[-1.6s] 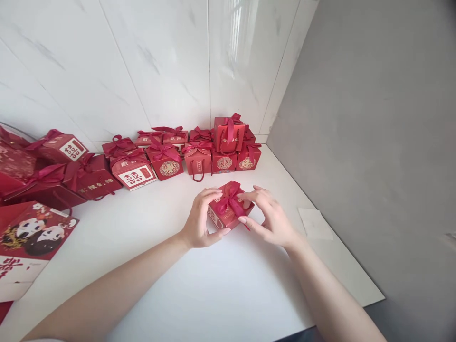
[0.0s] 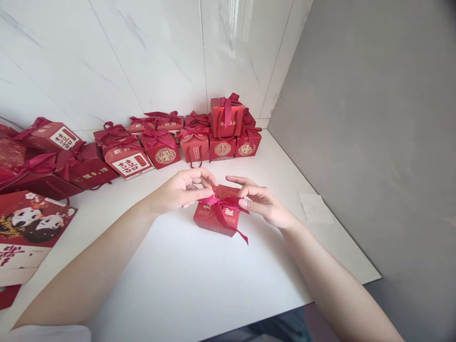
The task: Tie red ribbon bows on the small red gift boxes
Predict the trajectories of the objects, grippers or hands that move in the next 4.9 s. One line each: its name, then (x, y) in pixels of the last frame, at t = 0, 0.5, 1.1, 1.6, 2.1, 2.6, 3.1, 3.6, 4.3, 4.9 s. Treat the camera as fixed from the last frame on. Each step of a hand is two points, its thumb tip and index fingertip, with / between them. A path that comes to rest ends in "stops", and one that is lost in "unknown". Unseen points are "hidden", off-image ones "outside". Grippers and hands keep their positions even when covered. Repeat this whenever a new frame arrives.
small red gift box with ribbon bow: (219, 211) (220, 219) (222, 219) (224, 220) (223, 216) (227, 208) (224, 210) (223, 210) (223, 213) (225, 216)
left hand: (214, 191)/(215, 188) (224, 206)/(220, 208) (225, 214)/(220, 214) (221, 204)/(220, 204) (221, 189)/(220, 188) (215, 207)/(213, 207) (213, 204)/(204, 218) (214, 209)/(194, 223) (208, 214)/(193, 227) (197, 244)/(180, 244)
right hand: (238, 202)/(240, 208) (236, 204)/(248, 217) (235, 202)/(250, 214) (237, 198)/(244, 216) (239, 196)/(248, 213) (240, 194)/(243, 211) (237, 194)/(248, 210) (238, 195)/(249, 209) (237, 198)/(250, 212) (241, 190)/(247, 213)

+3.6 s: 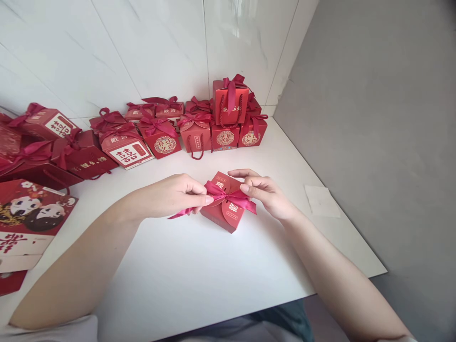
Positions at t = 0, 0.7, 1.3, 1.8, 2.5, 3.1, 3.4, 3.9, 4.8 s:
small red gift box with ribbon bow: (224, 201) (225, 204) (227, 206) (227, 206) (226, 206) (225, 206) (225, 207) (225, 207) (228, 211)
left hand: (215, 201)/(194, 214) (208, 205)/(193, 219) (196, 236)/(179, 235) unknown

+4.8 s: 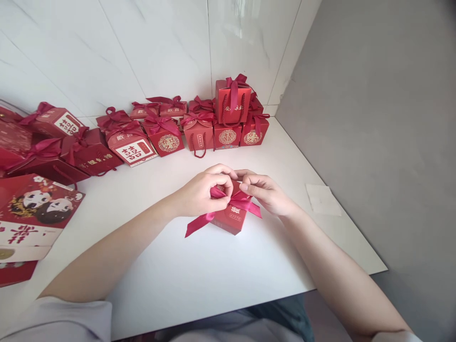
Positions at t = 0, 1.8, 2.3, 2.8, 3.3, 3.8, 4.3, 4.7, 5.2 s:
small red gift box with ribbon bow: (229, 206) (226, 176) (227, 177) (226, 177) (226, 169) stops
left hand: (227, 200)/(227, 201) (223, 193)/(210, 158) (224, 192)/(211, 158) (223, 195)/(211, 158) (211, 172)/(218, 162) (203, 167)/(217, 168) (205, 168)/(215, 162) stops
right hand: (241, 186)/(252, 198) (256, 175)/(254, 167) (253, 183)/(250, 173) (254, 181)/(248, 166) (237, 182)/(236, 158) (236, 190)/(235, 162) (236, 192)/(237, 162) stops

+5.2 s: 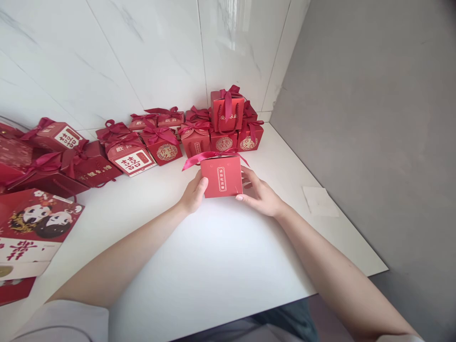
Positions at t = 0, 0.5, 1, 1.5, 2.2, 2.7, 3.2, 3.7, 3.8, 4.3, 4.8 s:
small red gift box with ribbon bow: (222, 176) (222, 175) (229, 167) (225, 172) (232, 173) (227, 169) (228, 166) (219, 171) (215, 167) (220, 168) (222, 169)
left hand: (204, 177)/(213, 168) (205, 177)/(213, 167) (213, 176)/(206, 162) (217, 178)/(221, 167) (219, 181)/(222, 168) (212, 173)/(222, 166) (211, 174)/(218, 165) (206, 176)/(218, 170) (199, 170)/(217, 168) (196, 163)/(227, 170) (196, 163)/(229, 175)
right hand: (236, 199)/(237, 167) (237, 195)/(238, 165) (231, 191)/(250, 157) (237, 185)/(243, 160) (240, 181)/(246, 160) (243, 179)/(245, 160) (237, 188)/(244, 158) (240, 184)/(238, 164) (239, 187)/(237, 164) (238, 188)/(241, 159) (238, 188)/(241, 160)

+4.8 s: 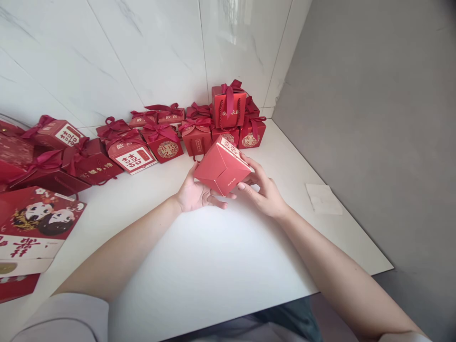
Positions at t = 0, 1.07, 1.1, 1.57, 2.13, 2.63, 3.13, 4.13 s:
small red gift box with ribbon bow: (223, 166) (227, 167) (227, 167) (227, 166) (221, 171) (217, 179) (219, 189) (223, 191)
left hand: (197, 160)/(231, 172) (198, 162)/(233, 186) (198, 163)/(233, 186) (200, 165)/(232, 186) (198, 167)/(217, 166) (198, 174)/(211, 169) (205, 166)/(210, 164) (215, 191)/(212, 194)
right hand: (239, 185)/(243, 157) (236, 189)/(244, 155) (236, 188)/(244, 155) (236, 190)/(243, 156) (241, 191)/(229, 185) (249, 183)/(249, 204) (245, 178)/(250, 195) (226, 212)/(224, 225)

